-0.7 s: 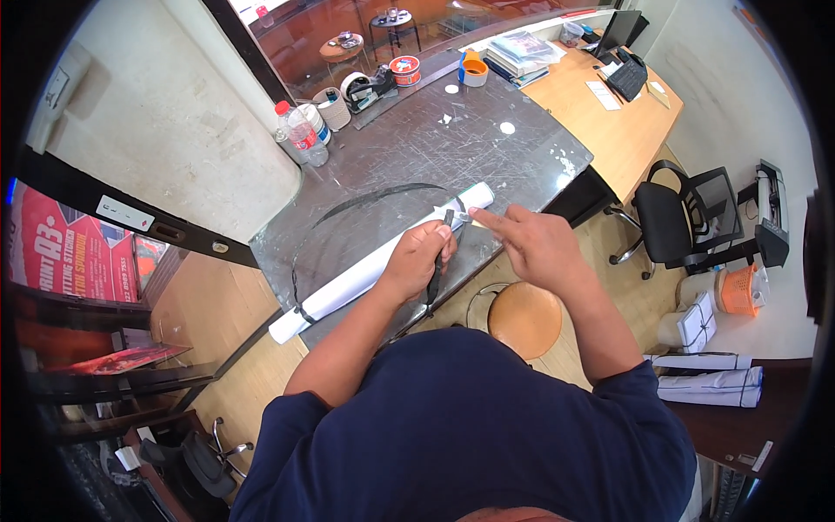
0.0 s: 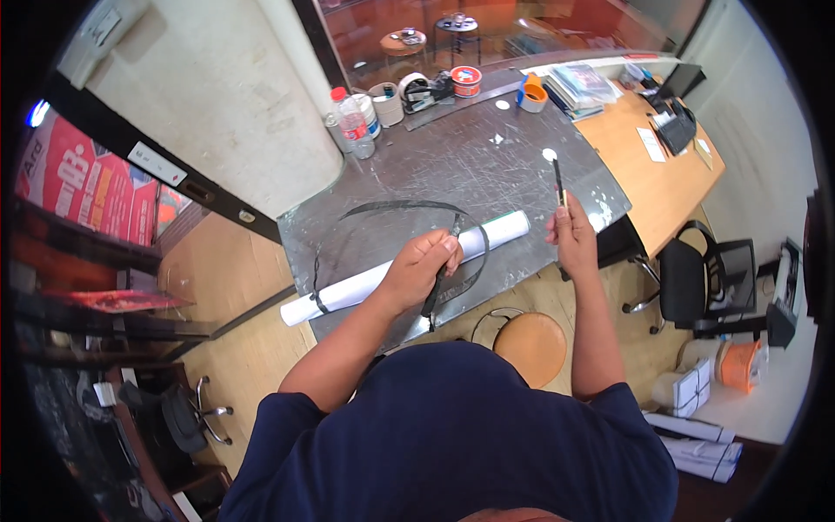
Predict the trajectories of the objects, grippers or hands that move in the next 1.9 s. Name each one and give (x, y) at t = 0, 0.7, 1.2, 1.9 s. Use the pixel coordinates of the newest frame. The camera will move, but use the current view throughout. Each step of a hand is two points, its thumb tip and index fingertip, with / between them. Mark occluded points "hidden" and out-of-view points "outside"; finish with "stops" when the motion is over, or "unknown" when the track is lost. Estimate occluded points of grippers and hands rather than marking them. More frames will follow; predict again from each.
utility knife: (560, 187) (395, 82) hidden hidden
loose length of black plastic string: (437, 281) (408, 292) (368, 269) (453, 303)
left hand: (452, 241)/(449, 267) (407, 286)/(414, 309) (358, 247)/(373, 262) (444, 242)/(451, 261)
right hand: (553, 210)/(551, 194) (407, 80)/(402, 76) (405, 234)/(402, 231) (445, 336)/(449, 330)

